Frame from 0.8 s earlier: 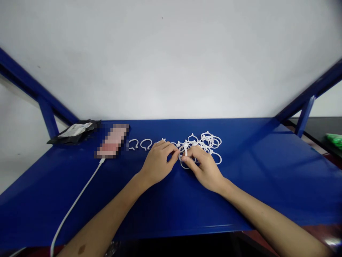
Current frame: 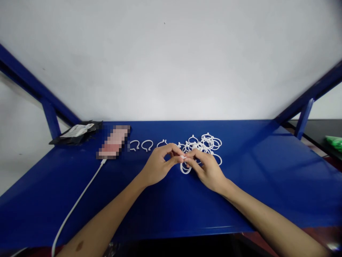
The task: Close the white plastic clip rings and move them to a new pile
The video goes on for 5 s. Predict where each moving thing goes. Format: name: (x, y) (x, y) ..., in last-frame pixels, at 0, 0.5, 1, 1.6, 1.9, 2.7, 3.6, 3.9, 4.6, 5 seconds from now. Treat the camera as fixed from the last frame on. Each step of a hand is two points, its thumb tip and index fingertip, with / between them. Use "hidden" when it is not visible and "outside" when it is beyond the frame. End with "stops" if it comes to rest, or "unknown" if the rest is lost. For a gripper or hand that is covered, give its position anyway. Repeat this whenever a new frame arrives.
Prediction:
white plastic clip ring: (162, 146) (162, 146) (162, 146) (161, 143) (165, 148) (185, 167) (186, 164) (186, 164) (186, 164) hidden
white plastic clip ring: (148, 146) (148, 146) (148, 146) (148, 146) (148, 146) (148, 146) (149, 143) (167, 139) (178, 156) (185, 168)
left hand: (185, 156)/(183, 158) (178, 151)/(175, 149) (165, 147)/(166, 142) (163, 145)/(161, 148) (184, 156)/(179, 160) (184, 152)/(180, 159) (152, 143)/(150, 145) (165, 142)/(168, 144) (182, 154)/(182, 149) (180, 153)/(179, 152)
right hand: (186, 158)/(184, 162) (187, 157)/(181, 156) (195, 144)/(193, 136) (188, 152)/(185, 147) (187, 154)/(185, 152) (185, 160)/(180, 161) (197, 143)/(192, 140) (197, 143)/(192, 139) (188, 156)/(182, 154) (186, 162)/(180, 164)

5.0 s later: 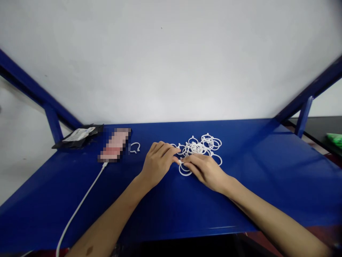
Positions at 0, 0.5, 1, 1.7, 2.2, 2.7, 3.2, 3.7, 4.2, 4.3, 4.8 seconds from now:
white plastic clip ring: (135, 148) (153, 146) (174, 143) (180, 158) (186, 172) (184, 167) stops
left hand: (180, 154)/(179, 153) (145, 144)/(141, 141) (168, 148)/(175, 148) (181, 153)/(182, 148) (185, 159)/(180, 161) (170, 146)/(169, 143) (171, 145)/(170, 143) (173, 148)/(171, 141) (169, 145)/(165, 135) (165, 143)/(159, 134) (163, 143)/(157, 135)
right hand: (187, 163)/(180, 164) (198, 139)/(195, 140) (195, 142)/(193, 138) (187, 156)/(184, 155) (185, 166)/(181, 170) (200, 138)/(197, 136) (182, 154)/(186, 136) (182, 155)/(190, 131) (185, 151)/(189, 133) (184, 154)/(189, 134) (203, 134)/(207, 121)

